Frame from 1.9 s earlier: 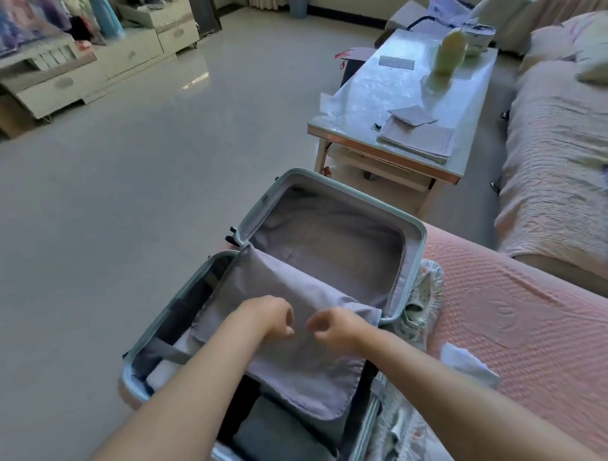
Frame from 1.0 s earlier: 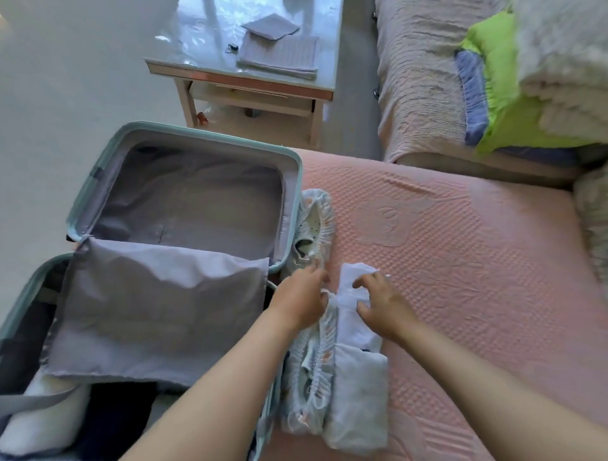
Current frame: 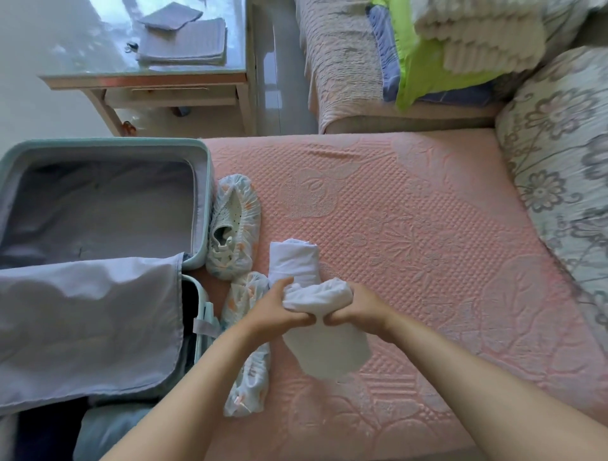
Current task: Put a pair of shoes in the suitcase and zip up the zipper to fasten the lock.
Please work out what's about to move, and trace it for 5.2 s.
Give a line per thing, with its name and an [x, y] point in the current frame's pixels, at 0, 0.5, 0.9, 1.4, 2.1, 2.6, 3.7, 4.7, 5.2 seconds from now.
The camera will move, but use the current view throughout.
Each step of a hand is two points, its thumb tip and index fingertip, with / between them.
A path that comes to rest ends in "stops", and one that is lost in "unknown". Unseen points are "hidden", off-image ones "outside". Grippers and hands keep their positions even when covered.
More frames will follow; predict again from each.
rolled white shirt: [323, 328] [286, 272] [112, 194] [23, 211] [61, 230] [23, 207] [99, 216] [55, 250] [60, 253]
left hand: [314, 323]/[297, 278] [273, 284]/[281, 245] [156, 228]/[128, 182] [36, 215]/[25, 209] [60, 233]/[36, 222] [37, 213]/outside [71, 231]/[77, 220] [35, 252]/[43, 232] [109, 220]/[112, 203]
right hand: [331, 325]/[317, 301] [295, 285]/[276, 245] [147, 226]/[143, 177] [49, 206]/[39, 176] [86, 235]/[104, 210] [57, 206]/[48, 189] [109, 204]/[115, 195] [59, 253]/[77, 233] [132, 217]/[125, 213]

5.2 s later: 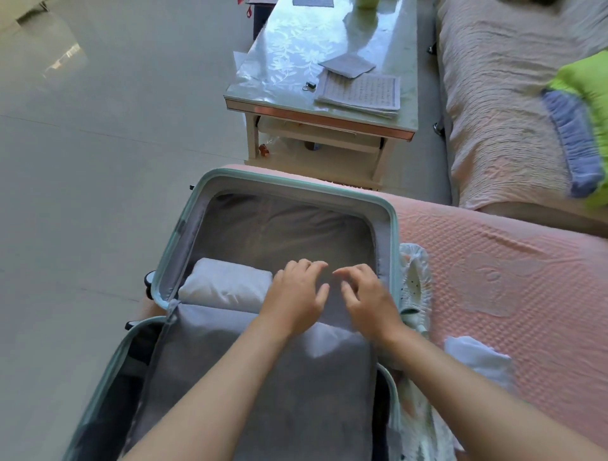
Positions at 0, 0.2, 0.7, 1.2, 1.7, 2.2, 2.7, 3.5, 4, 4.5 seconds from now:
rolled white shirt: [226, 285] [226, 285] [226, 285] [226, 285] [226, 285] [226, 285] [247, 290] [223, 285] stops
folded white garment: [480, 369] [480, 369] [496, 403] [511, 403] [467, 301] [278, 239] [259, 239] [239, 235] stops
shoe in patterned cover: [414, 285] [414, 285] [414, 285] [414, 285] [414, 285] [414, 285] [414, 285] [414, 285] [415, 305] [418, 302]
left hand: [327, 283]/[325, 261] [417, 311]/[413, 293] [475, 370]/[468, 332] [487, 370]/[482, 354] [466, 314]/[461, 278] [258, 230]/[252, 220] [240, 275]/[234, 254] [266, 264]/[255, 234] [416, 297]/[416, 270] [413, 319]/[421, 300]
right hand: [343, 283]/[333, 274] [456, 312]/[443, 305] [488, 386]/[482, 349] [504, 385]/[512, 328] [466, 316]/[461, 300] [309, 245]/[296, 226] [287, 260]/[285, 236] [293, 251]/[288, 230] [414, 304]/[431, 289] [428, 317]/[433, 298]

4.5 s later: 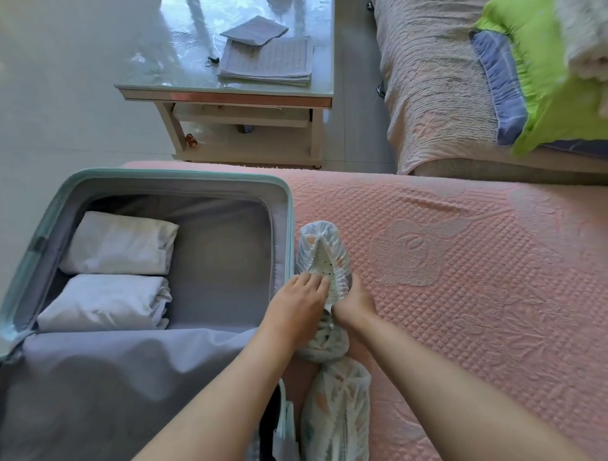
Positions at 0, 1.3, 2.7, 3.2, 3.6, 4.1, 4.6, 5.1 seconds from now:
shoe in patterned cover: [325, 285] [222, 252] [192, 258] stops
shoe in patterned cover: [336, 412] [336, 412] [336, 412] outside [360, 391] [368, 366] [247, 290] [239, 257]
left hand: [308, 308]/[320, 284] [207, 261]/[210, 256] [250, 317]/[261, 295] [338, 407]/[336, 365] [369, 390]/[346, 341] [373, 381]/[360, 330] [231, 274]/[237, 253] [195, 269]/[205, 246]
right hand: [332, 300]/[342, 278] [219, 265]/[240, 232] [302, 309]/[289, 297] [357, 392]/[346, 355] [376, 350]/[399, 309] [376, 370]/[385, 318] [238, 289]/[259, 248] [241, 259]/[250, 226]

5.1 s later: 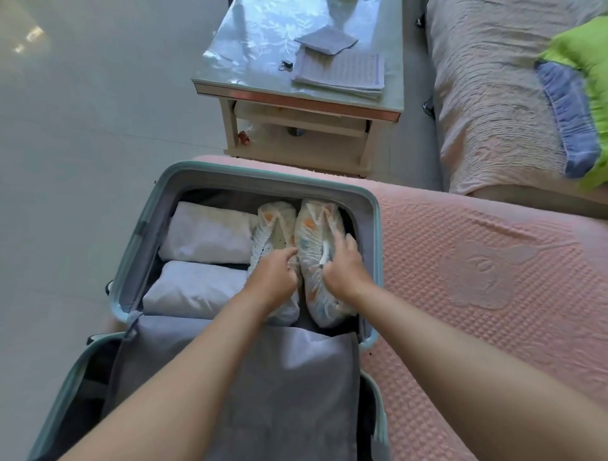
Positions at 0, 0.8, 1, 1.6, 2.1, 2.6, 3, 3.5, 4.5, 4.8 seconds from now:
shoe in patterned cover: [274, 249] [289, 262] [290, 263] [286, 267] [286, 267] [286, 267] hidden hidden hidden hidden
shoe in patterned cover: [323, 261] [337, 270] [339, 260] [339, 266] [339, 266] [339, 266] hidden hidden hidden hidden
light blue suitcase: [237, 337] [237, 337] [237, 337] [237, 337] [237, 337] [237, 337] [237, 337] [237, 337] [347, 360] [448, 372]
left hand: [290, 270]/[295, 248] [291, 281]/[289, 255] [290, 288]/[284, 251] [281, 337]/[279, 315] [352, 456]/[319, 364] [342, 388]/[316, 292] [243, 196]/[260, 160] [297, 358]/[302, 319] [402, 379]/[412, 351] [511, 394]/[516, 362]
right hand: [331, 265]/[336, 233] [327, 292]/[324, 260] [310, 291]/[306, 253] [338, 366]/[298, 317] [335, 375]/[314, 364] [331, 265]/[341, 285] [364, 250]/[360, 256] [348, 379]/[329, 328] [469, 389]/[456, 367] [585, 407]/[568, 383]

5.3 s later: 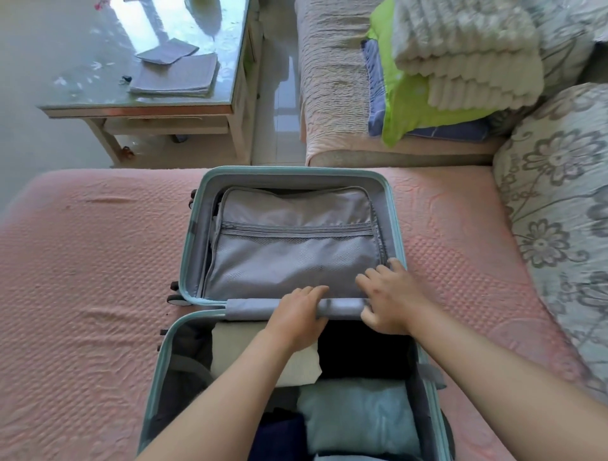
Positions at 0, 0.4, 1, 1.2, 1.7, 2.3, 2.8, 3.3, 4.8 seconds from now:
left hand: [323, 314]/[326, 285] [232, 290]/[239, 266] [291, 265]/[295, 247] [339, 274]/[349, 266] [363, 277]/[369, 268] [381, 224]/[383, 225] [368, 195]/[370, 197] [323, 174]/[321, 180] [195, 207]/[194, 183]
right hand: [368, 313]/[372, 299] [282, 291]/[270, 279] [337, 269]/[330, 259] [377, 285]/[383, 278] [384, 280]/[395, 283] [386, 220]/[384, 223] [372, 209]/[376, 208] [363, 184]/[356, 181] [212, 191]/[212, 191]

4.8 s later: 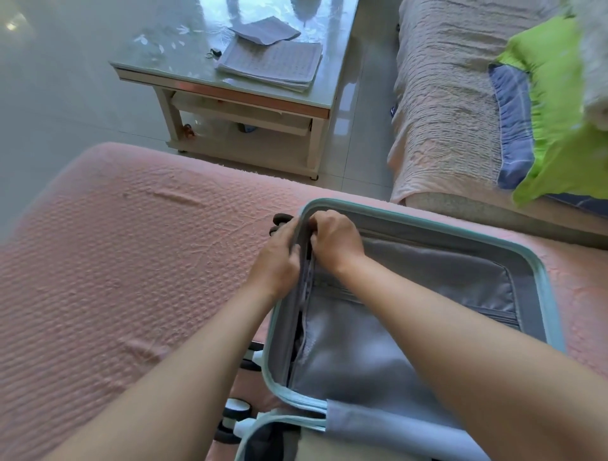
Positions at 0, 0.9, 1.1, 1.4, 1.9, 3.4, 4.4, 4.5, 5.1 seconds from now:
light blue suitcase: [399, 390] [400, 421] [391, 428] [394, 431] outside stops
left hand: [294, 247]/[299, 214] [277, 325]/[273, 287] [280, 343]/[269, 300] [279, 369]/[268, 322] outside outside outside outside outside
right hand: [317, 229]/[314, 226] [297, 339]/[295, 342] [300, 374]/[298, 379] [303, 390]/[291, 399] outside outside outside outside outside

